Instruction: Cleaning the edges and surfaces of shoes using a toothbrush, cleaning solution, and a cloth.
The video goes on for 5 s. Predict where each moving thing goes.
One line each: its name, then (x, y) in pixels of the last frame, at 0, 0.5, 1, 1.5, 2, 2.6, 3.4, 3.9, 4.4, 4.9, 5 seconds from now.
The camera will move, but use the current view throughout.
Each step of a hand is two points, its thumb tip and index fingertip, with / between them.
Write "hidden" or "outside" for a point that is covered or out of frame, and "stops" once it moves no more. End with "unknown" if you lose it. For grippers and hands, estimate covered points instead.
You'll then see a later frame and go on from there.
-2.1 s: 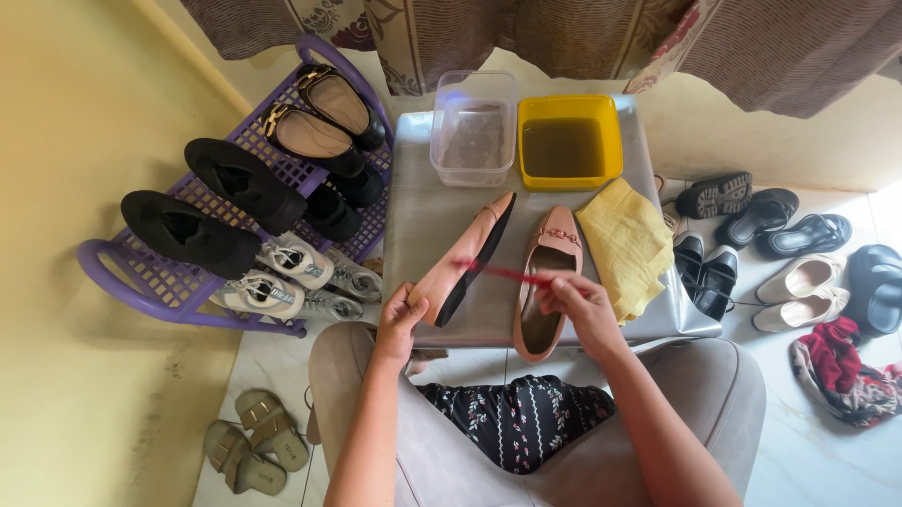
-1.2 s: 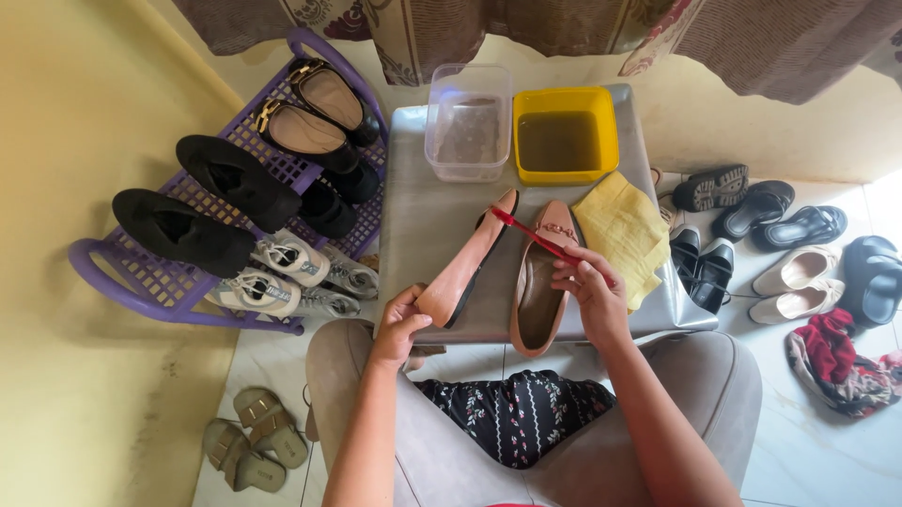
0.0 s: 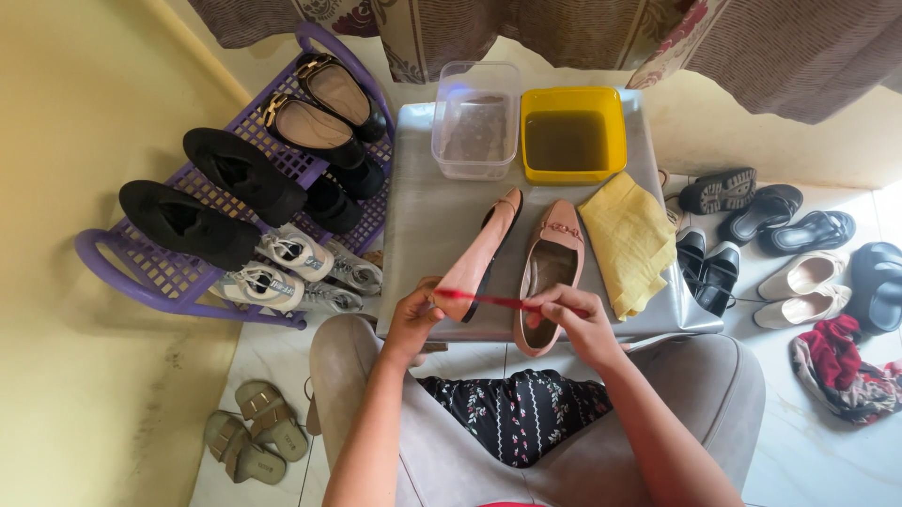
red toothbrush: (492, 300) (489, 300) (498, 275) (494, 304) (497, 290) (496, 282) (492, 292) (479, 303) (521, 256) (480, 294) (507, 262)
left hand: (445, 311)/(448, 306) (447, 312)/(450, 301) (443, 308)/(449, 299) (439, 306)/(443, 299) (439, 304)/(440, 296) (430, 297)/(433, 292) (414, 293)/(428, 302) (401, 287)/(417, 290) stops
right hand: (543, 308)/(529, 305) (537, 308)/(521, 305) (548, 291)/(530, 284) (543, 305)/(528, 303) (548, 302)/(532, 300) (547, 294)/(533, 286) (536, 311)/(522, 296) (531, 323)/(510, 309) (557, 293)/(541, 271) (524, 318)/(507, 301) (542, 299)/(524, 281)

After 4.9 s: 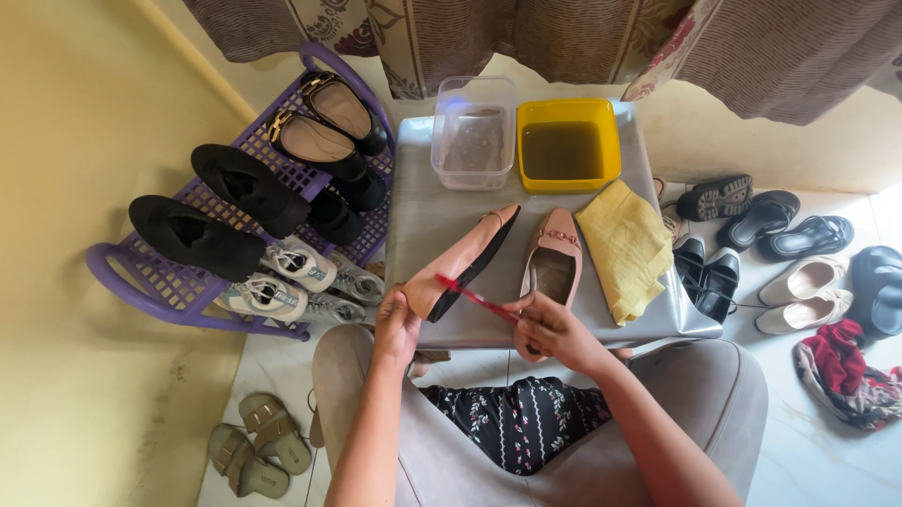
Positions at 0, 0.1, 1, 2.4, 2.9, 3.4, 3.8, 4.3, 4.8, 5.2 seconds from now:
red toothbrush: (479, 300) (506, 268) (491, 294) (540, 249) (504, 276) (500, 283) (504, 272) (514, 268) (515, 264) (519, 254)
right hand: (523, 323)/(506, 307) (540, 305)/(523, 287) (530, 314)/(515, 299) (573, 285)/(568, 261) (556, 293)/(537, 285) (551, 296)/(530, 293) (554, 290)/(533, 283) (564, 286)/(543, 278) stops

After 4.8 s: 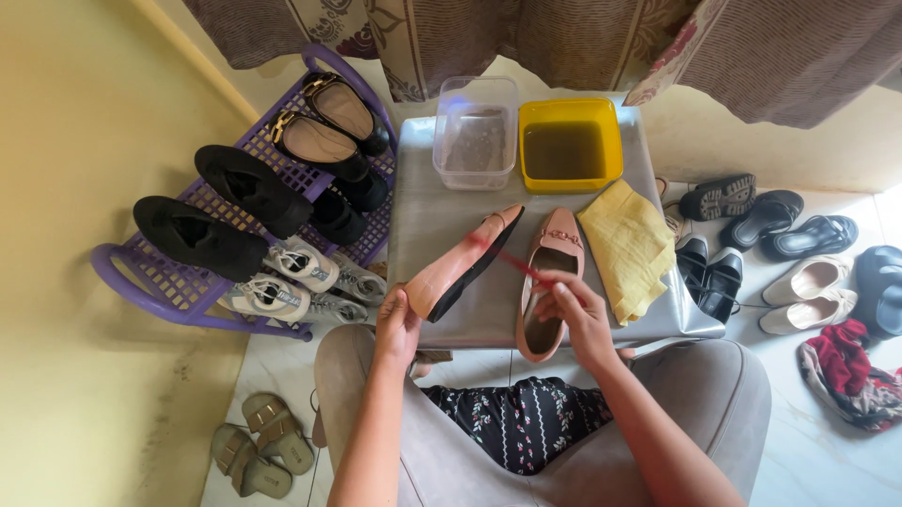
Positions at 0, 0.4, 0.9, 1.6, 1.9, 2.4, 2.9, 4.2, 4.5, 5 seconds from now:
pink flat shoe: (462, 265) (461, 264) (459, 261) (456, 262) (450, 277) (450, 277) (449, 277) (445, 273) (444, 272) (452, 270)
red toothbrush: (516, 262) (519, 252) (518, 273) (549, 237) (548, 240) (541, 251) (528, 257) (528, 256) (516, 266) (506, 267)
left hand: (398, 290)/(415, 289) (396, 290)/(411, 289) (394, 287)/(406, 288) (385, 290)/(398, 291) (363, 287)/(384, 296) (360, 291)/(385, 296) (360, 291)/(384, 297) (359, 291)/(377, 303) (361, 291)/(377, 305) (387, 302)/(388, 299)
right hand: (561, 285)/(543, 272) (563, 284)/(546, 270) (563, 282)/(544, 276) (594, 264)/(578, 250) (592, 263)/(575, 253) (589, 268)/(572, 259) (578, 272)/(560, 265) (573, 274)/(557, 266) (555, 283)/(539, 276) (547, 288)/(530, 280)

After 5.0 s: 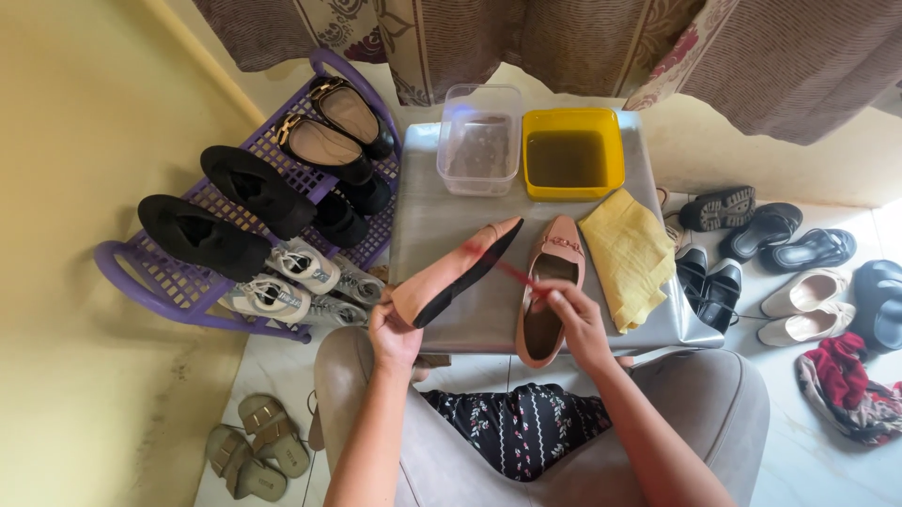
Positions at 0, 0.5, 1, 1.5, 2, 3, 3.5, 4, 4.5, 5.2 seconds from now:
pink flat shoe: (455, 273) (466, 271) (466, 264) (475, 270) stops
red toothbrush: (510, 270) (500, 289) (535, 248) (503, 293) (525, 259) (512, 288) (519, 269) (488, 297) (490, 290) (514, 269)
left hand: (391, 304)/(391, 301) (404, 300)/(407, 296) (412, 299)/(418, 297) (419, 304)/(423, 304) (415, 303)/(419, 301) (411, 300)/(416, 294) (412, 300)/(417, 295) (418, 303)/(422, 302) (418, 304)/(422, 303) (412, 303)/(414, 304)
right hand: (551, 292)/(533, 285) (544, 306)/(533, 299) (571, 287)/(563, 266) (554, 300)/(541, 296) (566, 288)/(551, 278) (552, 308)/(540, 303) (559, 295)/(546, 286) (535, 313)/(522, 308) (538, 311)/(524, 303) (553, 295)/(540, 287)

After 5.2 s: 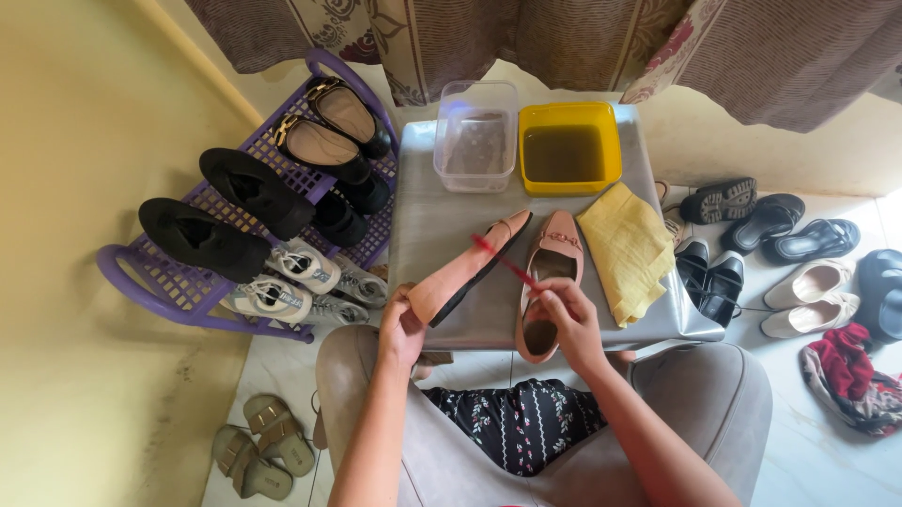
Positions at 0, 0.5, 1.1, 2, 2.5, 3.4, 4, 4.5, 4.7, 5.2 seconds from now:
red toothbrush: (510, 266) (497, 280) (525, 254) (527, 265) (500, 283) (561, 237) (563, 235) (567, 242) (557, 237) (534, 254)
right hand: (549, 292)/(537, 284) (535, 299)/(525, 297) (567, 282)/(553, 272) (572, 283)/(557, 278) (532, 308)/(522, 296) (607, 263)/(592, 252) (603, 265)/(590, 251) (609, 263)/(595, 251) (600, 265)/(586, 252) (577, 277)/(562, 263)

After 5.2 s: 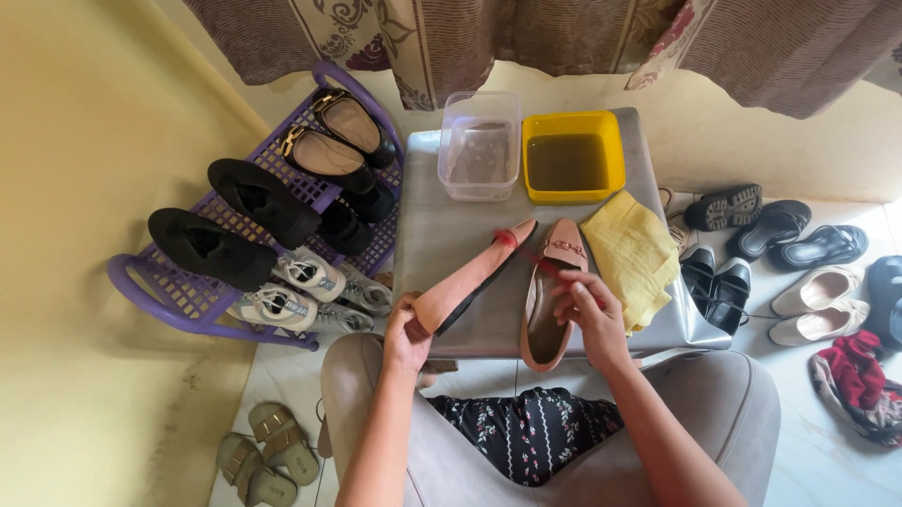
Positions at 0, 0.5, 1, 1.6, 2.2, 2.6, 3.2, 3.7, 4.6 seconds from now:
red toothbrush: (536, 262) (506, 300) (486, 296) (489, 289) (489, 300) (494, 301) (496, 302) (489, 298) (485, 306)
right hand: (579, 286)/(564, 271) (554, 304)/(536, 299) (534, 311)/(517, 303) (540, 309)/(521, 298) (541, 314)/(521, 307) (548, 312)/(531, 307) (546, 316)/(528, 311) (542, 318)/(522, 309) (538, 316)/(520, 311)

